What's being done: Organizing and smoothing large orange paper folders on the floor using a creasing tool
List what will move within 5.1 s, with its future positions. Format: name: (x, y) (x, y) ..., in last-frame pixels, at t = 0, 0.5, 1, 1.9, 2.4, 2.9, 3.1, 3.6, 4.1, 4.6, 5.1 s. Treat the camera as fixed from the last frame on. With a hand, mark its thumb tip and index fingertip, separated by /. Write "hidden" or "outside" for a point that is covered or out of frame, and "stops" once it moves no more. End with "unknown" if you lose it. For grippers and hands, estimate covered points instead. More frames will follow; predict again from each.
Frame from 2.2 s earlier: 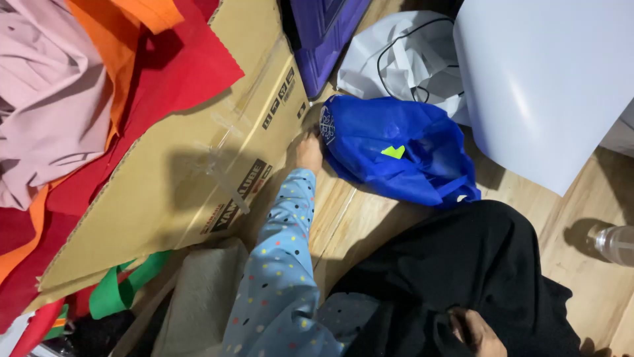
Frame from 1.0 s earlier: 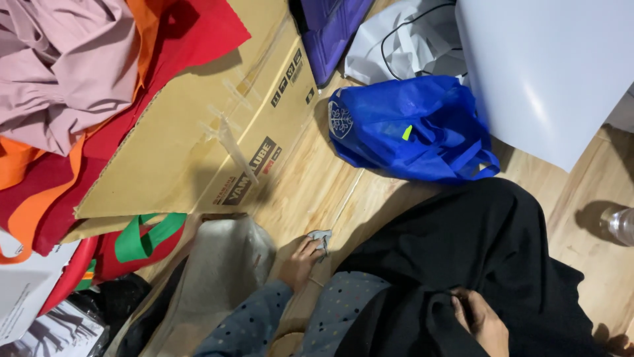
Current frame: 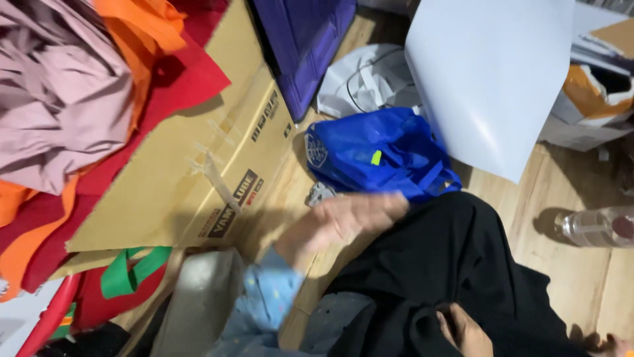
left hand: (354, 225)/(378, 211) (421, 321)/(467, 319) (374, 207)/(535, 211) (319, 195)/(321, 182) (322, 187)/(323, 189) (324, 191)/(324, 189) (323, 199)/(326, 193) (391, 160)/(334, 142) outside outside outside

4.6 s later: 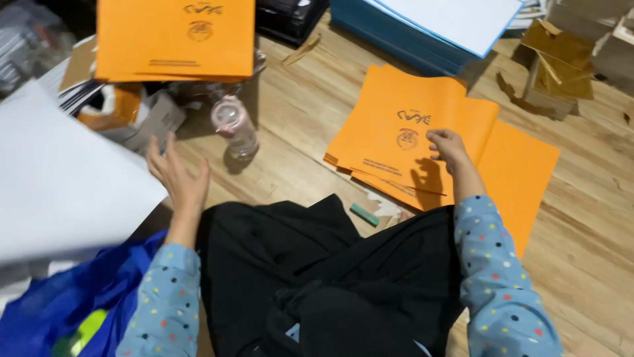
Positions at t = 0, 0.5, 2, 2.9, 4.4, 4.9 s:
orange printed paper folder: (412, 134) (412, 134) (334, 123) (340, 131) stops
orange printed paper folder: (475, 129) (475, 129) (392, 108) (397, 122) stops
stack of unfolded orange sheets: (510, 183) (496, 176) (433, 135) stops
left hand: (209, 163)/(175, 136) (311, 155)/(308, 152) (288, 168)/(279, 157) (299, 183)/(281, 156) (293, 187)/(282, 161) (293, 187)/(282, 163)
right hand: (427, 134)/(434, 134) (518, 191)/(540, 208) (395, 137)/(408, 129) (384, 165)/(394, 155) (300, 182)/(305, 172) (301, 180)/(304, 180)

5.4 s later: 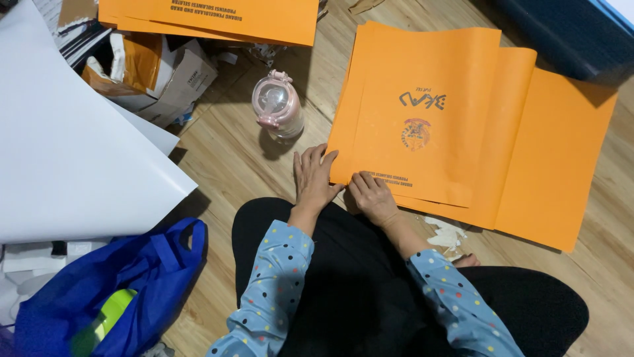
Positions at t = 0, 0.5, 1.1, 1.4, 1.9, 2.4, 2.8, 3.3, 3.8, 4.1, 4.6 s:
orange printed paper folder: (417, 118) (412, 117) (416, 113) (414, 114) (408, 110) (408, 110) (407, 109) (404, 127) (423, 135) outside outside
left hand: (342, 185)/(336, 152) (341, 188)/(347, 166) (345, 185)/(347, 167) (349, 178)/(348, 166) (349, 167)/(356, 154) (355, 163)/(357, 155) (357, 165)/(354, 156) (349, 180)/(355, 164) (344, 196)/(334, 167) (322, 188)/(306, 170) (324, 192)/(312, 169)
right hand: (353, 182)/(353, 182) (352, 186)/(349, 180) (350, 183)/(351, 178) (414, 161)/(433, 141) (427, 133)/(454, 113) (443, 74)/(471, 56) (447, 69)/(475, 48) (437, 164)/(462, 147) (498, 197)/(506, 180) (521, 134)/(535, 110) (354, 50)/(362, 36)

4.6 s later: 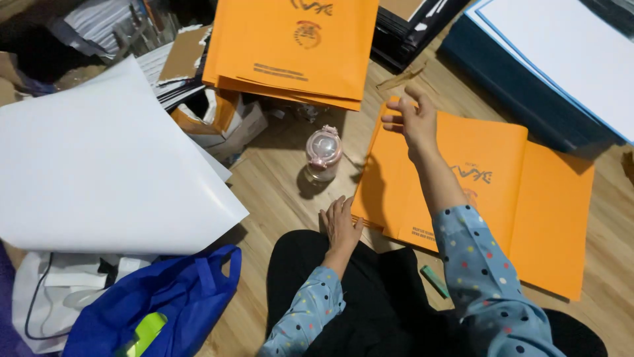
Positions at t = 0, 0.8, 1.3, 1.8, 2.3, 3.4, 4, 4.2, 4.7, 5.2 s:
orange printed paper folder: (466, 183) (482, 184) (473, 178) (468, 172) stops
left hand: (361, 220)/(351, 198) (392, 230)/(379, 238) (395, 226)/(389, 229) (376, 214)/(374, 215) (381, 217)/(375, 214) (379, 220)/(374, 213) (381, 221)/(376, 214) (382, 220)/(377, 213) (382, 219)/(376, 212) (375, 215)/(372, 209)
right hand: (407, 101)/(411, 93) (480, 226)/(514, 203) (470, 224)/(503, 200) (464, 219)/(496, 195) (465, 221)/(495, 197) (467, 223)/(486, 198) (461, 216)/(481, 196) stops

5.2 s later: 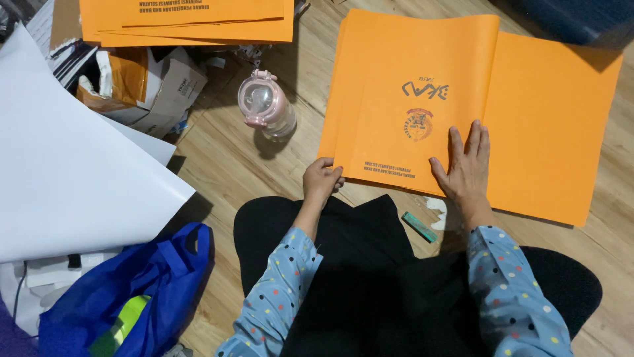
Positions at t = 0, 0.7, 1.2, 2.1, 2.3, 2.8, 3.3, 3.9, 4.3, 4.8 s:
left hand: (340, 170)/(337, 164) (348, 175)/(347, 181) (347, 172)/(347, 180) (348, 175)/(349, 181) (347, 176)/(346, 182) stops
right hand: (431, 159)/(452, 129) (430, 159)/(453, 129) (430, 160)/(453, 130) (432, 159)/(452, 130) (433, 159)/(450, 131) (421, 157)/(439, 129) stops

